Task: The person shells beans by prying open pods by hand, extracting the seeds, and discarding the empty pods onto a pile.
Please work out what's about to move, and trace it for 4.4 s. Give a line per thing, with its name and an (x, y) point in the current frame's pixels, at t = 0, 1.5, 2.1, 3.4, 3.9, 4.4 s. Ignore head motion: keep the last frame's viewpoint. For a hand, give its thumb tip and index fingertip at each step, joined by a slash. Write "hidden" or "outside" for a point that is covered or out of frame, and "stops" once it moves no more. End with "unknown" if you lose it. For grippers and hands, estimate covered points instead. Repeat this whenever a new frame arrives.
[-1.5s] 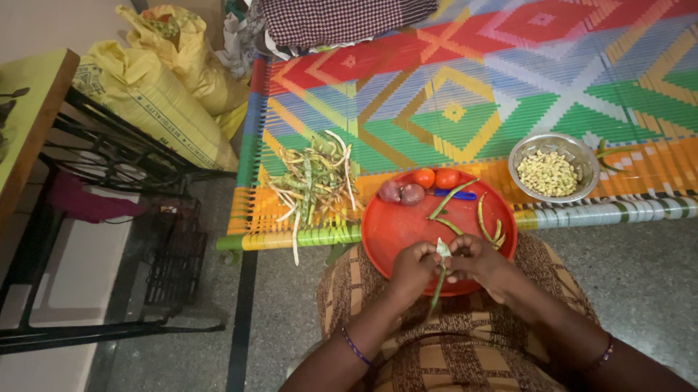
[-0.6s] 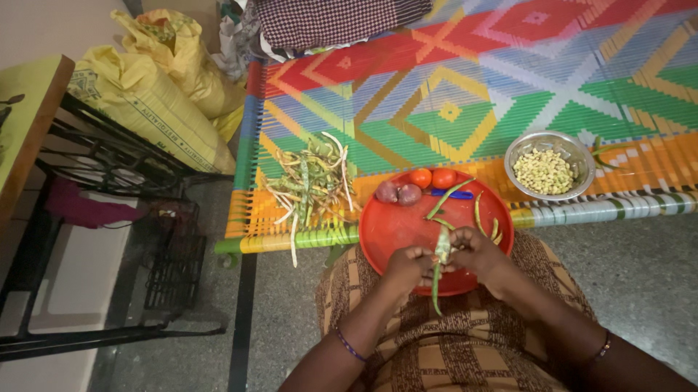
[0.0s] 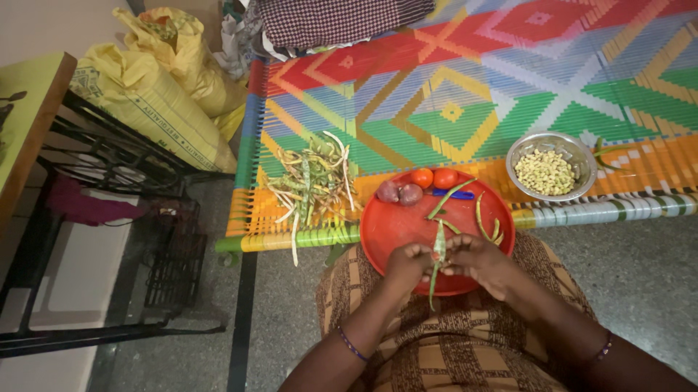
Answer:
green bean pod: (437, 261) (449, 249) (451, 248) (454, 244) (442, 253) (446, 248)
left hand: (434, 255)/(436, 256) (443, 260)/(440, 250) (448, 257)/(448, 250) (440, 259)/(438, 252) stops
right hand: (446, 253)/(443, 251) (453, 254)/(450, 258) (453, 258)/(450, 258) (449, 250)/(442, 257) (445, 252)/(440, 258) (446, 266)/(446, 270)

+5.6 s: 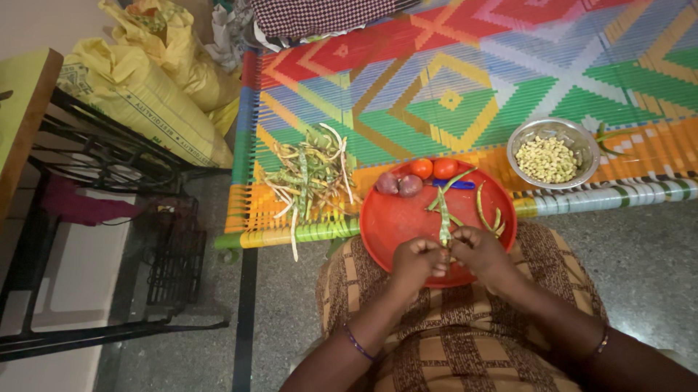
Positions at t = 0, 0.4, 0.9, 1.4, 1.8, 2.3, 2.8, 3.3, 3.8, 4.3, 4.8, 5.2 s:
green bean pod: (445, 226) (450, 223) (456, 224) (460, 223) (458, 223) (454, 223) (327, 179) (345, 208) stops
green bean pod: (448, 185) (448, 185) (448, 185) (448, 185) (448, 185) (448, 185) (448, 185) (448, 185) (448, 185) (449, 184) (429, 217) (439, 252)
handful of shelled beans: hidden (463, 253) (463, 252) (458, 253) (455, 255) (454, 250) (518, 198) hidden hidden hidden hidden hidden
left hand: (442, 250)/(443, 252) (441, 247)/(441, 249) (443, 249)/(442, 248) (442, 250)/(439, 249) (437, 246)/(438, 248) (438, 242)/(442, 244) (330, 181)/(331, 181) (382, 201)/(376, 189) (414, 214)/(417, 207) (348, 187)/(307, 172) (418, 199)/(422, 190) (443, 233)/(446, 226)
right hand: (452, 244)/(449, 247) (457, 237)/(452, 245) (455, 235)/(449, 244) (455, 237)/(447, 246) (450, 243)/(446, 244) (453, 247)/(446, 241) (522, 174)/(512, 181) (458, 192)/(457, 190) (438, 205)/(444, 199) (434, 206)/(429, 198) (440, 203)/(434, 194) (454, 227)/(449, 223)

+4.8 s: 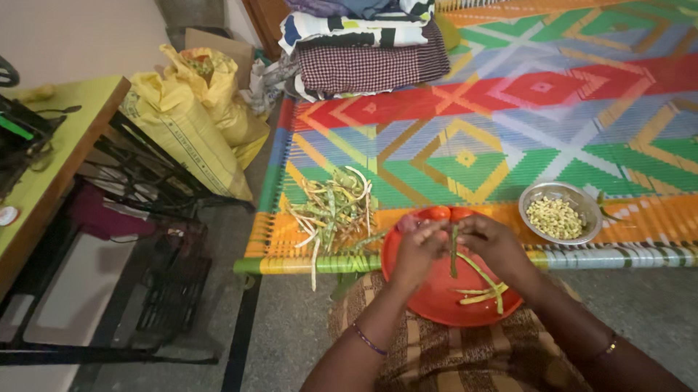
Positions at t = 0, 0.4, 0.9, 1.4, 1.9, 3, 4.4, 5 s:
green bean pod: (454, 248) (463, 282) (463, 291) (464, 289) (468, 275) (471, 272) (460, 287) (467, 279)
left hand: (441, 234)/(444, 228) (464, 267)/(466, 262) (464, 272)/(463, 278) (467, 276)/(463, 278) (461, 277)/(462, 278) (468, 273)/(463, 272) (458, 274)/(460, 279) (458, 274)/(460, 274)
right hand: (462, 240)/(456, 232) (473, 264)/(468, 260) (473, 269)/(465, 271) (472, 271)/(470, 273) (477, 270)/(470, 270) (477, 272)/(472, 271) (467, 275)/(465, 274) (465, 275)/(465, 272)

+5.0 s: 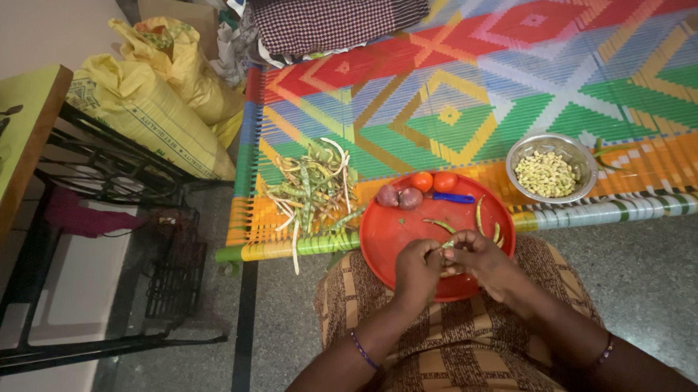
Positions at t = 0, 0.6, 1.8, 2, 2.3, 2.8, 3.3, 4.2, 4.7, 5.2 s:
green bean pod: (443, 261) (442, 269) (452, 255) (441, 256) (445, 253) (446, 265) (448, 252) (442, 245) (448, 238) (446, 247)
left hand: (438, 251)/(440, 252) (434, 245)/(436, 241) (445, 252)/(442, 252) (440, 247)/(441, 250) (440, 249)/(442, 247) (437, 250)/(440, 251) (451, 256)/(444, 252) (439, 244)/(444, 248) (439, 245)/(440, 237) (440, 248)/(442, 242)
right hand: (446, 250)/(447, 247) (447, 255)/(444, 256) (446, 245)/(452, 248) (447, 249)/(445, 250) (451, 252)/(448, 250) (452, 252)/(448, 255) (454, 243)/(451, 251) (453, 234)/(446, 242) (446, 255)/(446, 255) (454, 256)/(452, 256)

